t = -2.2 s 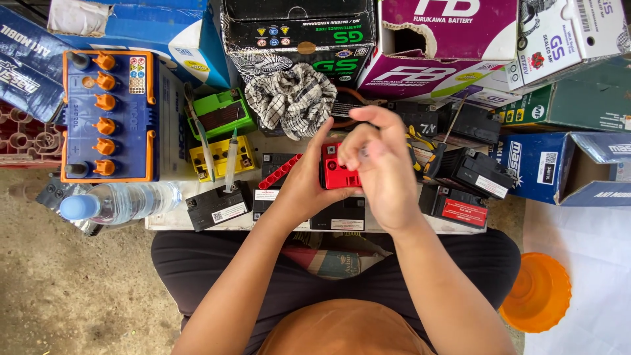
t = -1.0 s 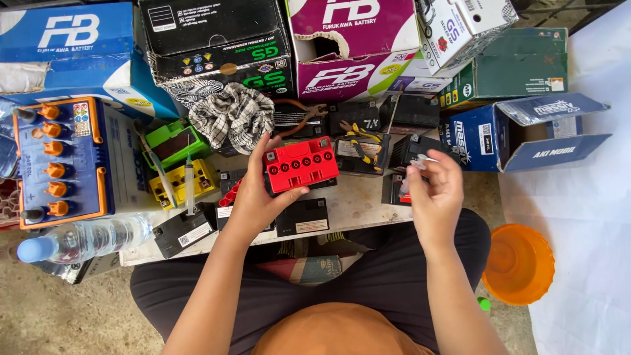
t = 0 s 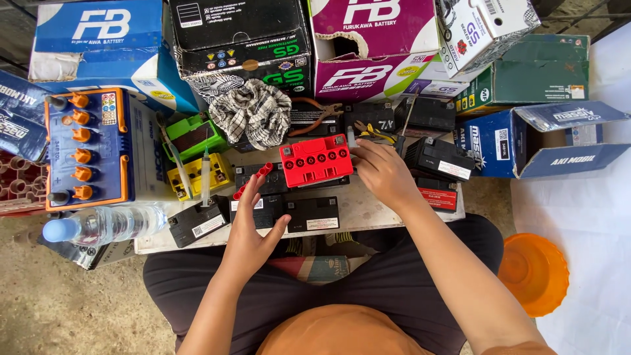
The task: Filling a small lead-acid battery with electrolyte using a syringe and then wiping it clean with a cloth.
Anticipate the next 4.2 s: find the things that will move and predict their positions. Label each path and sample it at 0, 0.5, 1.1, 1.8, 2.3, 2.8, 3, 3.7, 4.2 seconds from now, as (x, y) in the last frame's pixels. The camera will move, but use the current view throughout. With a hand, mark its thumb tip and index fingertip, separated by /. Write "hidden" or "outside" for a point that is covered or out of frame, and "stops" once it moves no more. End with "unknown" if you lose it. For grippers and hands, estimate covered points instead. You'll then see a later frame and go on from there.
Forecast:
red battery cap strip: (252, 181) (251, 182) (253, 177) (238, 179) (307, 199) (313, 162) stops
left hand: (287, 218)/(251, 175) (282, 212)/(256, 173) (245, 194)/(248, 180) (228, 203)/(222, 183) (280, 211)/(284, 179) (283, 165)/(276, 132) (285, 163)/(274, 132) (285, 160)/(273, 129) (299, 161)/(277, 135)
right hand: (357, 158)/(352, 160) (359, 157)/(353, 158) (359, 208)/(345, 195) (341, 231)/(333, 221) (326, 198)/(324, 173) (339, 158)/(339, 147) (337, 154)/(339, 144) (334, 153)/(337, 131) (333, 153)/(339, 128)

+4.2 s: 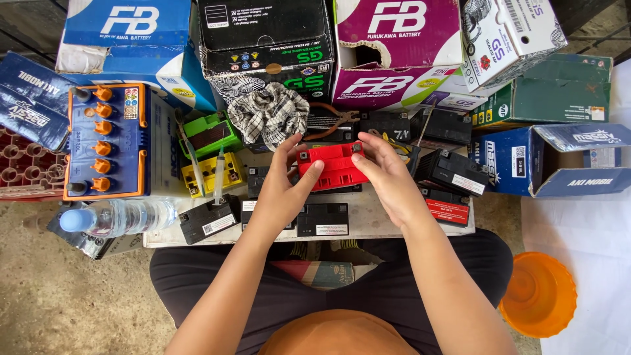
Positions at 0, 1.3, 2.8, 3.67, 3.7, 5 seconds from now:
left hand: (321, 164)/(300, 137) (329, 163)/(313, 143) (312, 159)/(308, 144) (323, 158)/(314, 146) (322, 159)/(314, 146) (317, 155)/(308, 141)
right hand: (354, 158)/(361, 135) (336, 160)/(349, 141) (354, 157)/(355, 144) (340, 163)/(351, 141) (340, 163)/(351, 141) (346, 155)/(345, 143)

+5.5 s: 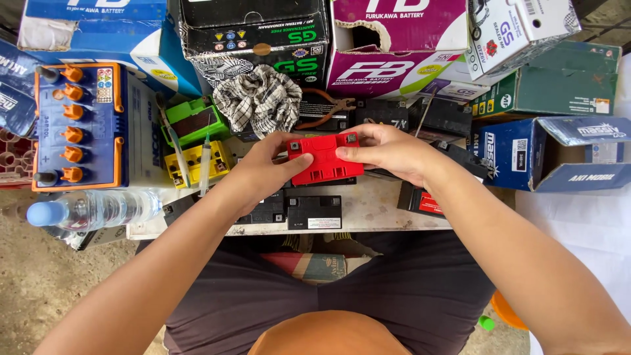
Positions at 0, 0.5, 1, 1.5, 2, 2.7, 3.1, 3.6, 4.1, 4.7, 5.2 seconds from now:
small red-topped battery: (325, 159) (320, 159) (320, 159) (320, 159) (307, 156) outside outside outside outside outside outside
black and white checkered cloth: (258, 100) (266, 102) (250, 94) (364, 151) (336, 150) (14, 347) (66, 341) outside outside outside outside
left hand: (309, 153)/(300, 138) (269, 107)/(251, 70) (228, 105)/(223, 74) (306, 184)/(305, 134) (321, 187)/(299, 130) (109, 329)/(22, 338) outside outside outside outside outside
right hand: (338, 155)/(341, 137) (366, 139)/(378, 110) (372, 178)/(398, 149) (372, 171)/(375, 138) (329, 172)/(336, 140) outside (89, 341)/(81, 332) outside outside/(3, 343) outside/(25, 334) (36, 354)/(22, 340)

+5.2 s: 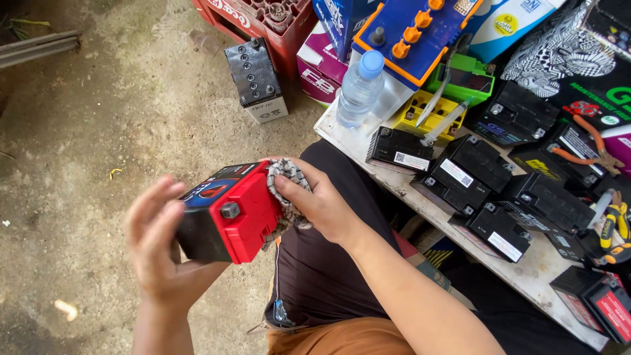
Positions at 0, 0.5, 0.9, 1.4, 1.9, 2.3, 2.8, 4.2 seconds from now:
small red-topped battery: (229, 212) (213, 197) (203, 225) (226, 253) (247, 253) (245, 233) (235, 227) (261, 227)
black and white checkered cloth: (288, 190) (284, 201) (229, 196) (226, 208) (247, 212) (280, 261) (259, 249) (299, 254)
left hand: (237, 222)/(184, 198) (223, 220)/(192, 187) (195, 225)/(184, 180) (206, 246)/(220, 218) (230, 242)/(250, 217) (214, 233)/(244, 210) (203, 224)/(241, 199) (226, 220)/(262, 201)
right hand: (274, 183)/(264, 163) (266, 208)/(286, 179) (214, 213)/(206, 188) (215, 219)/(204, 200) (244, 227)/(234, 200) (275, 283)/(264, 258) (257, 268)/(246, 244) (297, 273)/(290, 246)

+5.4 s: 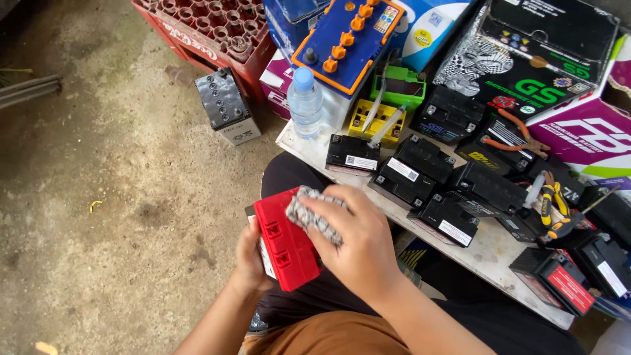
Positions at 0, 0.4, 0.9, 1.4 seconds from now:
small red-topped battery: (286, 239) (306, 243) (328, 253) (352, 257)
black and white checkered cloth: (317, 213) (349, 214) (389, 239) (414, 258)
left hand: (256, 223)/(292, 209) (276, 222)/(307, 217) (301, 228)/(332, 229) (336, 228)/(362, 232)
right hand: (310, 227)/(305, 197) (341, 227)/(338, 198) (378, 250)/(378, 220) (400, 267)/(409, 239)

